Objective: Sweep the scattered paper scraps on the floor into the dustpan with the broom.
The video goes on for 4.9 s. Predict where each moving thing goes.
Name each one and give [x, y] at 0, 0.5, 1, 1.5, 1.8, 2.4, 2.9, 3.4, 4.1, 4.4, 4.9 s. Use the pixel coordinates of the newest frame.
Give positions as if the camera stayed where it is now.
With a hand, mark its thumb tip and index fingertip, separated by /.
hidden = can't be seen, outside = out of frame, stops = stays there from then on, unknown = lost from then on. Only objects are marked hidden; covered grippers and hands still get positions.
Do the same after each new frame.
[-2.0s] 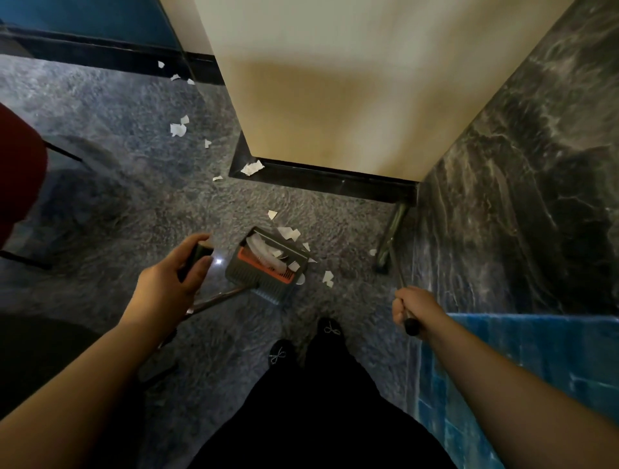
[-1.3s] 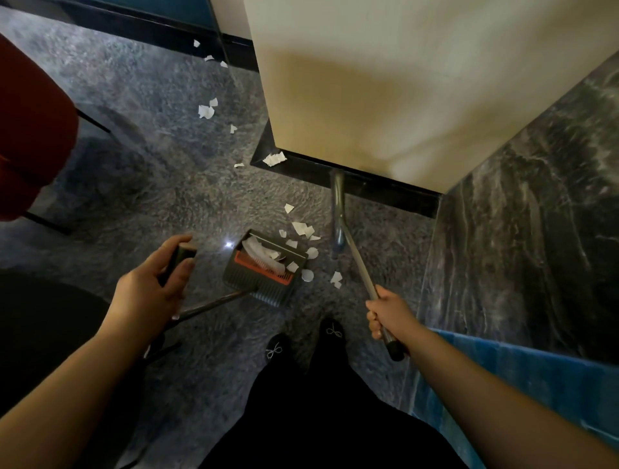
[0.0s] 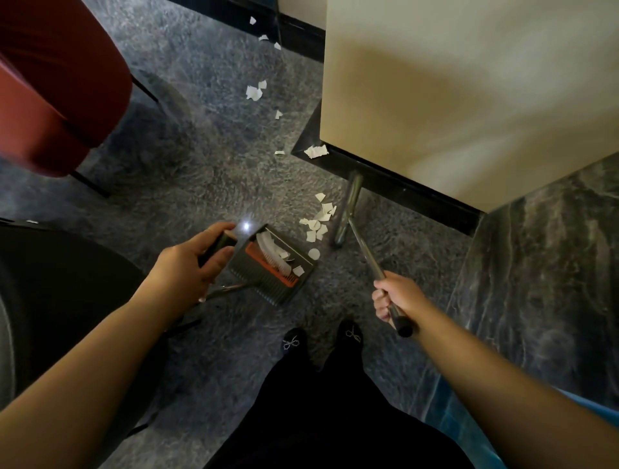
green broom with metal handle: [364, 248] [358, 244] [367, 198] [359, 185] [340, 199] [344, 188] [310, 218] [322, 208] [324, 215] [333, 210] [314, 230]
green dustpan with orange comb: [272, 267] [266, 267] [288, 235] [296, 215] [294, 217] [287, 224] [280, 227] [277, 232] [277, 234] [265, 247] [275, 302]
pile of white paper scraps: [317, 222] [317, 222] [317, 222] [317, 222] [311, 233] [301, 242] [300, 252] [300, 254] [299, 254] [293, 255] [273, 280]
left hand: [228, 249]/[234, 223] [239, 230]/[241, 206] [265, 171]/[264, 154] [263, 184]/[263, 162] [264, 187]/[262, 163] [264, 192]/[262, 170] [262, 192]/[261, 170] [261, 189]/[259, 169] [257, 196]/[256, 174] [231, 230]/[230, 208] [224, 328]/[209, 306]
right hand: [375, 286]/[379, 282] [374, 287]/[372, 280] [383, 233]/[385, 226] [383, 206]/[377, 203] [369, 216]/[361, 210] [378, 213]/[369, 204] [345, 242]/[339, 230] [352, 237]/[343, 229] [351, 246]/[344, 242] [361, 239]/[356, 236] [354, 239]/[342, 222]

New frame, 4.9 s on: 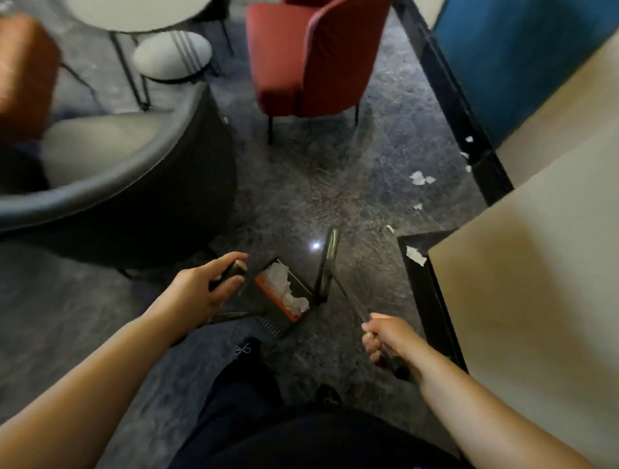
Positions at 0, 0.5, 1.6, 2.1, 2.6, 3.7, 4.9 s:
green broom with metal handle: [348, 294] [207, 346] outside outside outside outside hidden
green dustpan with orange comb: [278, 300] [109, 440] outside outside outside outside hidden
pile of white paper scraps: [289, 295] [143, 403] outside outside outside outside hidden
left hand: [239, 278]/[248, 257] [20, 459]/[6, 429] outside outside outside unknown
right hand: [365, 330]/[371, 312] [243, 360]/[235, 359] outside outside outside outside outside

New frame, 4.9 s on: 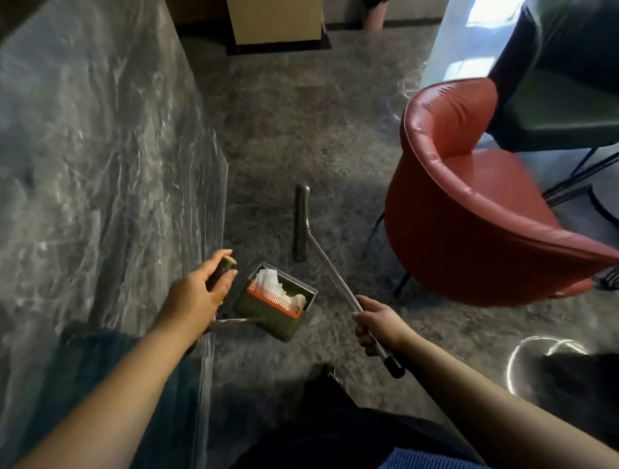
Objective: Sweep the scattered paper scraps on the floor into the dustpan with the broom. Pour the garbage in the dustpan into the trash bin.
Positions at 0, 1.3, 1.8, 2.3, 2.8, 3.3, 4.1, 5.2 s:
green broom with metal handle: [332, 271] [315, 24] outside outside outside outside outside outside
green dustpan with orange comb: [274, 303] [284, 19] outside outside outside outside outside outside
pile of white paper scraps: [280, 292] [287, 15] outside outside outside outside outside outside
left hand: [231, 271]/[231, 248] [266, 0]/outside outside outside outside outside outside outside
right hand: [355, 318]/[345, 308] [324, 40]/[320, 37] [341, 0]/outside outside outside outside outside outside

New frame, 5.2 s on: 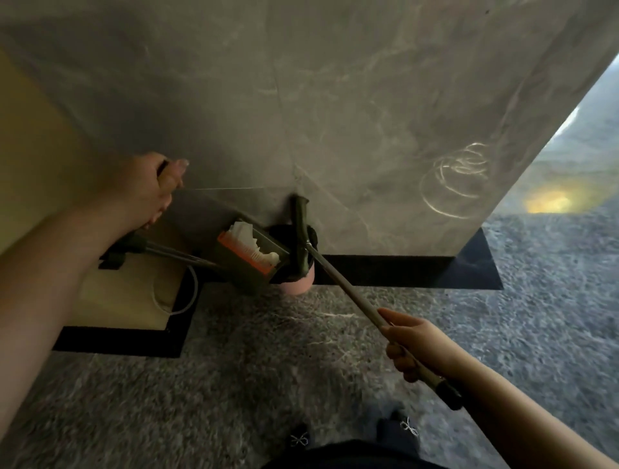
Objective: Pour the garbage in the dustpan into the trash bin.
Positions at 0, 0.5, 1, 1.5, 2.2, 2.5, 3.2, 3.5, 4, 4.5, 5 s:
green broom with metal handle: [340, 280] [376, 252] [367, 240] [364, 230] [393, 191] [396, 186] [410, 185] [413, 186] [414, 192] stops
green dustpan with orange comb: [248, 257] [284, 241] [294, 225] [301, 214] [363, 169] [366, 162] [369, 167] [375, 164] [380, 166] [383, 169] [379, 164]
pile of white paper scraps: [253, 246] [291, 231] [305, 220] [312, 210] [372, 168] [375, 161] [383, 170] [394, 169] [392, 173] [400, 173] [289, 263]
left hand: [181, 156]/[178, 184] [236, 138]/[222, 165] [281, 120]/[262, 141] [294, 109]/[274, 128] [357, 93]/[343, 102] [371, 103]/[358, 105] [391, 102]/[367, 110] [401, 101]/[381, 106] [414, 97]/[390, 105] [415, 91]/[390, 100] [424, 97]/[398, 104]
right hand: [383, 330]/[374, 304] [427, 289]/[412, 265] [416, 278]/[401, 254] [415, 260]/[397, 240] [443, 209]/[420, 199] [443, 204]/[420, 195] [459, 204]/[435, 194] [463, 207]/[438, 197] [464, 215]/[439, 203] stops

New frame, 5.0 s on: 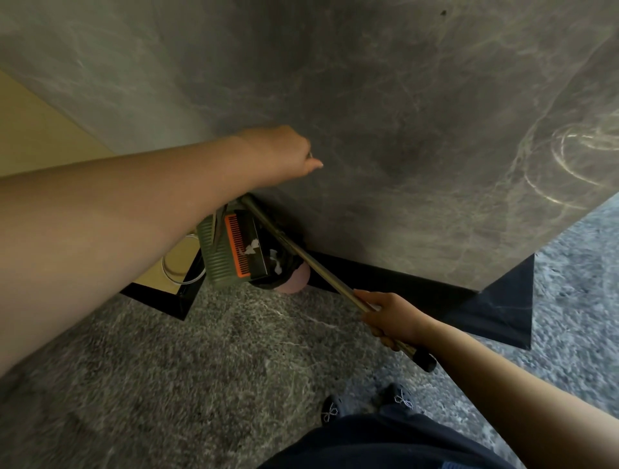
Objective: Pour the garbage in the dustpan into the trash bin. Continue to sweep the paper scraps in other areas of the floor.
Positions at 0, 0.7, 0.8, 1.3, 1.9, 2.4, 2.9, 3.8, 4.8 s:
green broom with metal handle: [319, 269] [318, 267] [317, 267] [315, 268] [315, 269] [315, 269] [296, 276] [175, 409] [153, 445]
green dustpan with orange comb: [232, 250] [232, 248] [231, 250] [233, 252] [226, 257] [224, 259] [207, 280] outside outside
left hand: [320, 157]/[296, 158] [293, 147]/[268, 153] [289, 147]/[264, 152] [274, 161]/[261, 157] [277, 165]/[263, 162] [269, 168]/[254, 163] [198, 181]/[180, 182] outside outside
right hand: [366, 315]/[349, 285] [362, 314]/[349, 283] [361, 313]/[349, 283] [358, 313]/[347, 283] [358, 315]/[346, 283] [358, 313]/[348, 283] [341, 323]/[324, 295] [231, 453]/[223, 409] [193, 446]/[187, 427]

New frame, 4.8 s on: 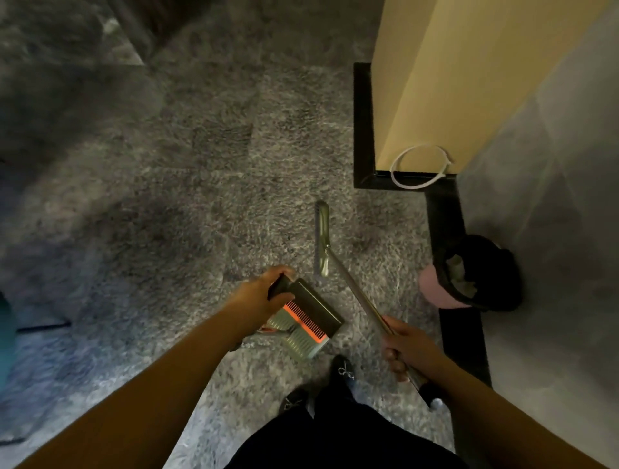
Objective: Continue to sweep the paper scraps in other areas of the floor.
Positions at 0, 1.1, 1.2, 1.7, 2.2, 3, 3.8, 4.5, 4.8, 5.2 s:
green broom with metal handle: [354, 288] [145, 128] [129, 110] [47, 25] outside outside outside outside outside outside
green dustpan with orange comb: [305, 321] [104, 168] [90, 150] [17, 46] outside outside outside outside outside outside
left hand: [289, 294]/[289, 271] [63, 139]/[50, 130] [50, 122]/[37, 115] outside outside outside outside outside outside outside
right hand: [381, 341]/[378, 315] [174, 148]/[177, 139] [157, 127]/[159, 120] [75, 33]/[81, 34] outside outside outside outside outside outside

